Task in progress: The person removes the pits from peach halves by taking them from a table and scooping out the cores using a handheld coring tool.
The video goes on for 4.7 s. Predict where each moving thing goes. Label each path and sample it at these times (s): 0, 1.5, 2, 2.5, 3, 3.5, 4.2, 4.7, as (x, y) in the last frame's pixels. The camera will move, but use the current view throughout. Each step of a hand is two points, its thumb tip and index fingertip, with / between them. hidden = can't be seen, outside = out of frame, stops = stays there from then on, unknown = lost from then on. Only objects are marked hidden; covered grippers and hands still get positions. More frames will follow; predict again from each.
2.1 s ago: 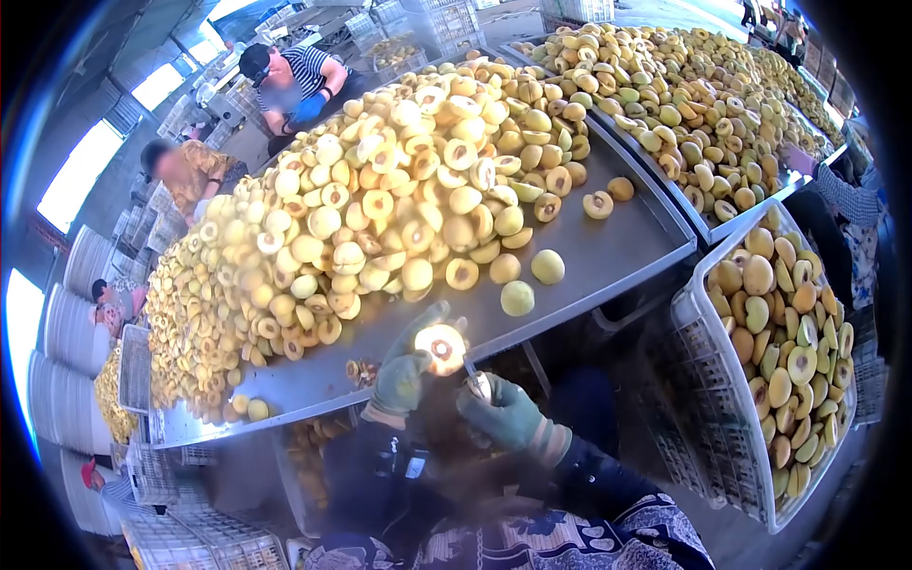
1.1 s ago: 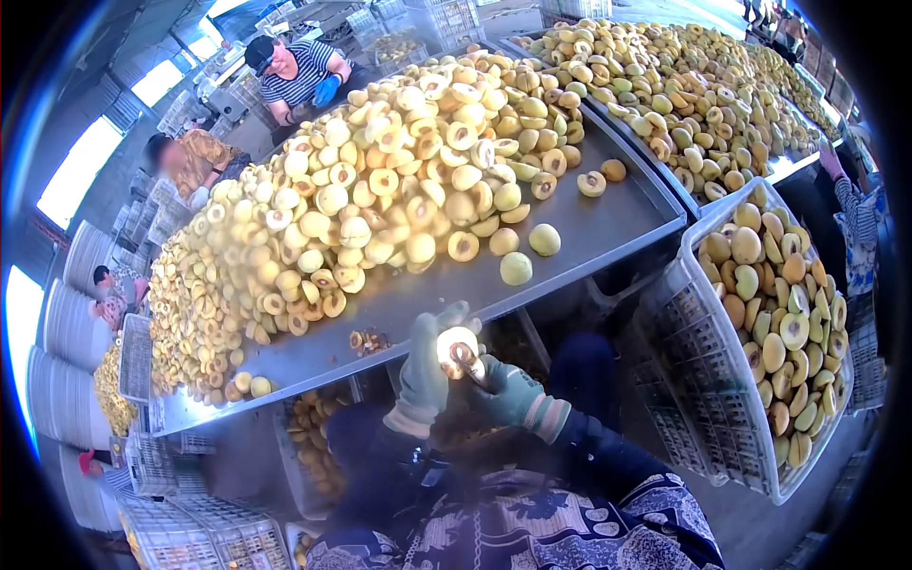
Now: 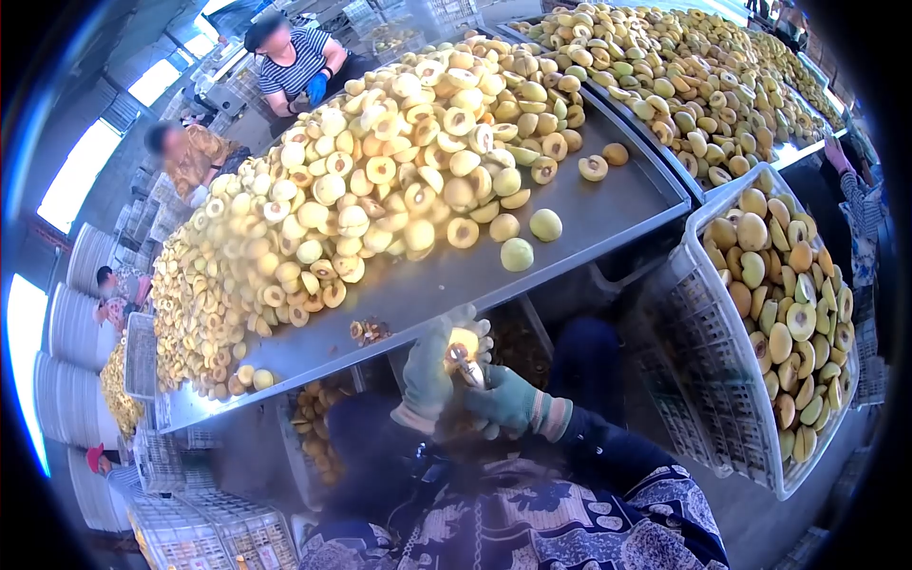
metal coring tool: (470, 372) (460, 365) (449, 380) (447, 391) (441, 394) (457, 366) (430, 363) (430, 355)
yellow peach half: (460, 346) (425, 359) (416, 361) (417, 366) (422, 362) (336, 379) hidden hidden
yellow peach half: (332, 294) (332, 294) (332, 294) (332, 294) (332, 294) (332, 294) (338, 290) (397, 344)
left hand: (440, 321)/(469, 311) (399, 341)/(421, 339) (391, 343)/(416, 342) (394, 349)/(418, 345) (398, 343)/(427, 339) (334, 372)/(329, 359) (342, 286)/(329, 294) (394, 341)/(406, 311)
right hand: (458, 395)/(453, 397) (471, 382)/(476, 367) (439, 400)/(445, 386) (441, 411)/(444, 390) (446, 413)/(451, 427) (452, 387)/(451, 401) (422, 382)/(424, 390) (419, 373)/(422, 360)

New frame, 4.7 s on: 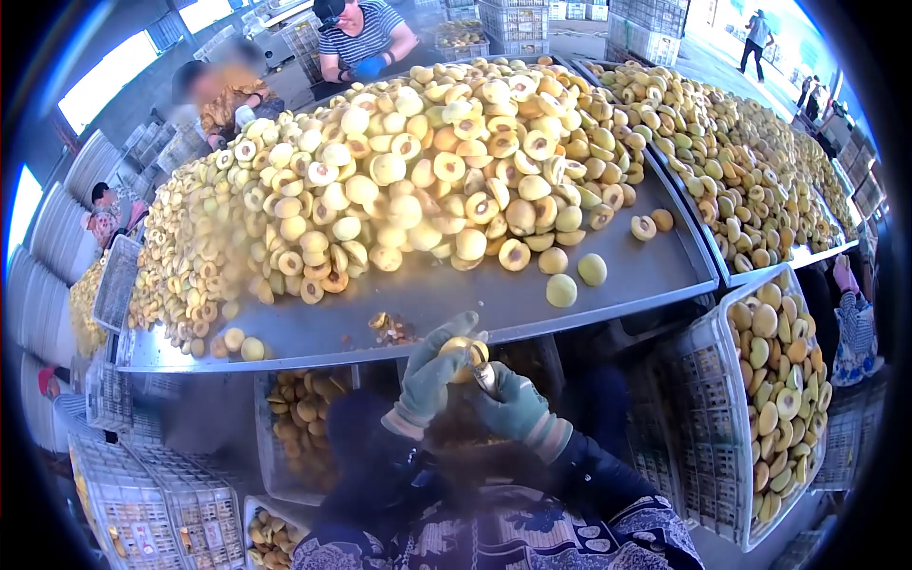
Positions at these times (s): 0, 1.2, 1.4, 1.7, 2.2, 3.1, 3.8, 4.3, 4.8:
metal coring tool: (483, 373) (502, 414) (497, 417) (499, 416) (487, 405) (465, 362) (528, 372) (519, 379) (504, 402)
yellow peach half: (463, 358) (493, 404) (492, 400) (496, 396) (304, 402) hidden hidden hidden hidden
yellow peach half: hidden hidden hidden hidden hidden (440, 312) (461, 314) (488, 375) (502, 388)
left hand: (457, 353)/(470, 324) (475, 371)/(490, 366) (468, 372)/(485, 363) (480, 365)/(495, 361) (321, 372)/(305, 362) (398, 294)/(391, 286) (475, 309)/(465, 293) (468, 339)/(492, 332) (478, 357)/(499, 346)
right hand: (469, 390)/(471, 376) (492, 438)/(485, 433) (484, 437)/(480, 435) (505, 432)/(495, 452) (481, 426)/(476, 438) (447, 381)/(450, 388) (512, 385)/(513, 393) (503, 392)/(506, 382) (491, 421)/(493, 399)

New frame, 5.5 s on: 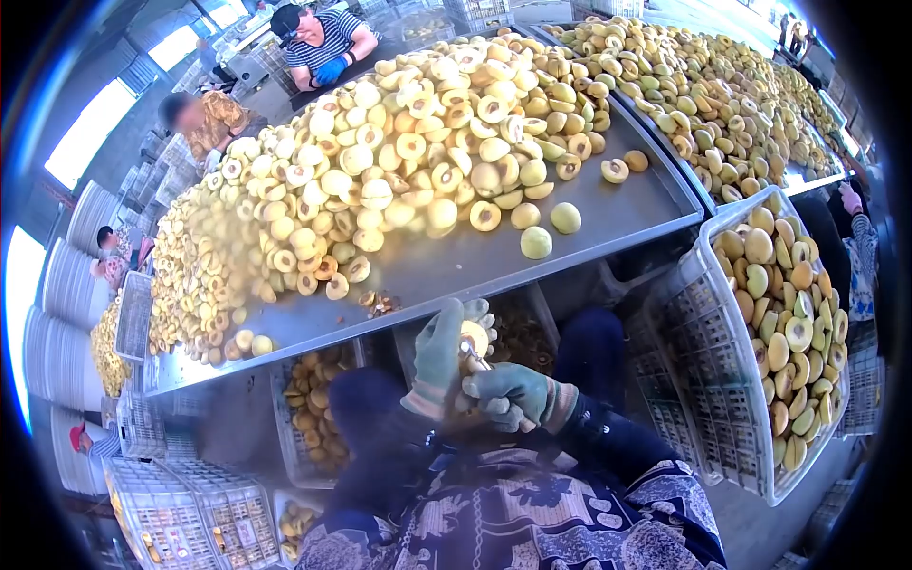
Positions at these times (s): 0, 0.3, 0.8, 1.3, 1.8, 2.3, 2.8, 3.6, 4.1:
metal coring tool: (476, 365) (461, 363) (462, 372) (448, 363) (457, 350) (448, 347) (450, 308) (527, 320) (468, 370)
yellow peach half: (472, 341) (460, 339) (453, 350) (454, 342) (335, 350) hidden hidden hidden hidden
yellow peach half: (336, 286) (336, 286) (336, 286) (336, 286) (336, 286) (336, 281) (386, 288) (492, 336) (453, 361)
left hand: (457, 301)/(481, 308) (444, 306)/(462, 305) (440, 311)/(467, 319) (443, 307)/(460, 312) (306, 320)/(335, 317) (353, 288)/(332, 270) (389, 304)/(386, 270) (468, 335)/(469, 309) (429, 345)/(445, 323)
right hand: (475, 384)/(467, 398) (472, 381)/(466, 402) (450, 390)/(454, 396) (458, 381)/(454, 401) (447, 368)/(444, 383) (436, 370)/(438, 378) (438, 308)/(431, 331) (505, 327)/(497, 324) (459, 391)/(467, 378)

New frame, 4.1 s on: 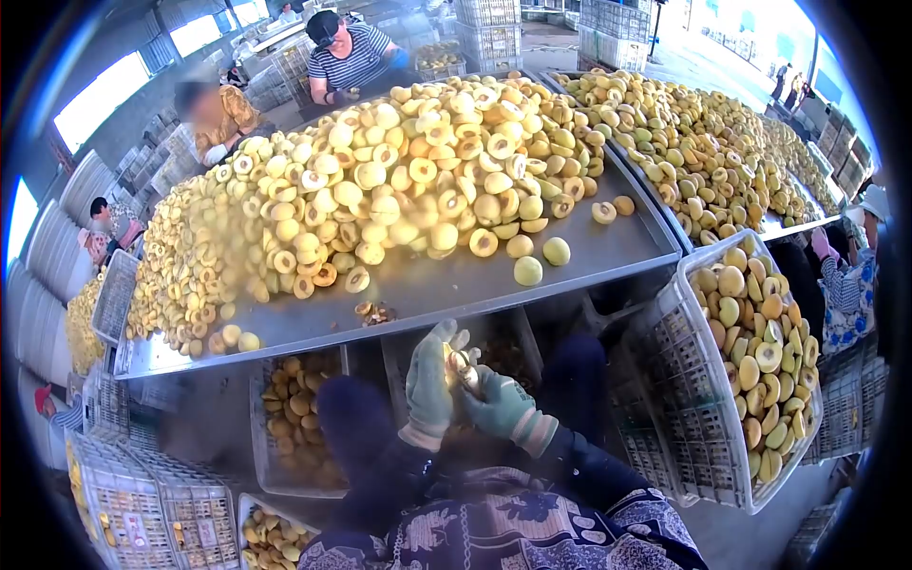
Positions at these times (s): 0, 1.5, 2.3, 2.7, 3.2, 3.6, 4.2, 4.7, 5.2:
metal coring tool: (466, 373) (451, 358) (460, 354) (450, 319) (488, 345) (481, 358) (467, 370) (472, 373) (478, 357)
yellow peach half: (453, 363) (422, 351) hidden hidden hidden hidden hidden hidden hidden
yellow peach half: (356, 279) (356, 279) (366, 277) (421, 296) (478, 327) (470, 339) (459, 344) (463, 350) (462, 332)
left hand: (433, 345)/(448, 328) (411, 325)/(422, 317) (373, 282)/(357, 274) (421, 296)/(427, 272) (461, 308)/(473, 297) (451, 317)/(465, 309) (440, 327)/(450, 318) (448, 326)/(462, 326) (445, 307)/(456, 302)
right hand: (457, 392)/(463, 382) (468, 380)/(461, 401) (450, 362)/(444, 368) (439, 330)/(440, 322) (476, 361)/(480, 346) (471, 375)/(472, 359) (457, 385)/(457, 372) (465, 394)/(463, 392) (483, 381)/(478, 396)

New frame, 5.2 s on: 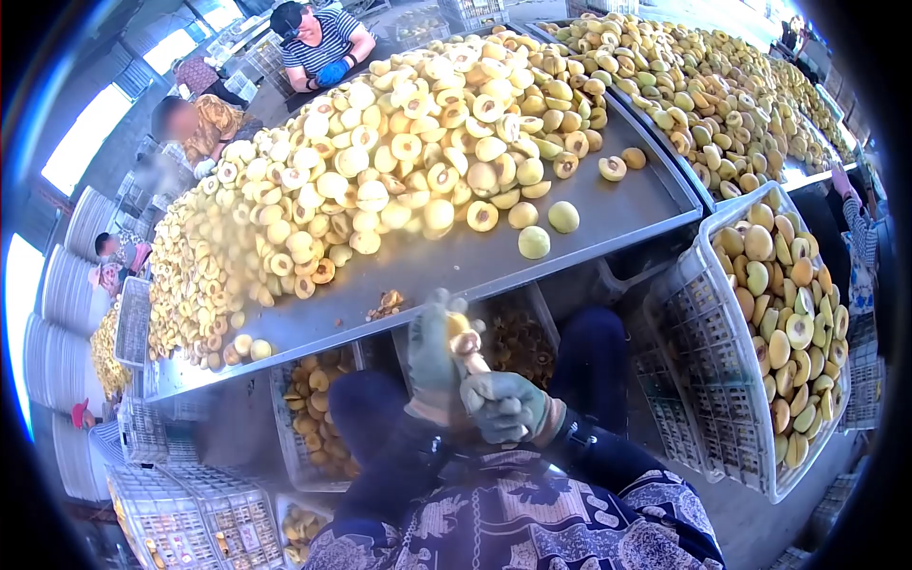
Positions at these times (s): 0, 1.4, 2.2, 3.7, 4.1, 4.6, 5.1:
metal coring tool: (473, 362) (485, 169) (418, 114) (420, 298) (417, 295) (434, 355) (463, 355)
yellow peach half: hidden hidden hidden (404, 321) (384, 312) (388, 362) (422, 364)
left hand: (434, 306)/(448, 296) (408, 292)/(400, 280) (407, 291)/(383, 269) (375, 313)/(405, 305) (379, 317)/(387, 299) (397, 371)/(380, 332) (439, 371)/(418, 336)
right hand: (481, 388)/(475, 406) (477, 171)/(478, 170) (413, 122)/(420, 107) (406, 322)/(403, 318) (398, 310)/(397, 305) (427, 367)/(429, 346) (468, 366)/(466, 346)

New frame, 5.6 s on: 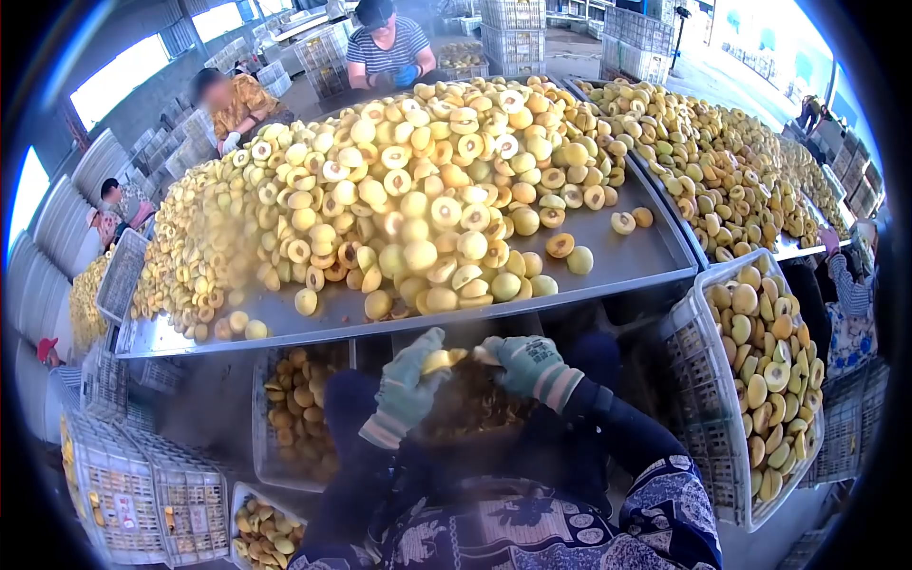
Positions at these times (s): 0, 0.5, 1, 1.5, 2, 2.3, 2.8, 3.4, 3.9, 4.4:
metal coring tool: (483, 355) (463, 353) (476, 339) (477, 341) (454, 370) (448, 382) (441, 380) (437, 352) (460, 342) (449, 344)
yellow peach half: (442, 361) (426, 350) (416, 351) (415, 349) (435, 357) (433, 361) (438, 356) (353, 338) hidden hidden
left hand: (446, 368)/(436, 336) (436, 359)/(425, 325) (425, 357)/(415, 329) (403, 342)/(412, 324) (415, 343)/(432, 327) (415, 343)/(431, 329) (427, 344)/(431, 324) (329, 323)/(341, 311) (388, 302)/(369, 293) (369, 294)/(396, 287)
right hand: (493, 361)/(495, 353) (466, 363)/(469, 348) (470, 353)/(477, 343) (473, 356)/(479, 349) (450, 390)/(455, 372) (441, 401)/(443, 385) (441, 395)/(434, 421) (439, 368)/(425, 389) (447, 357)/(456, 363) (438, 358)/(438, 356)

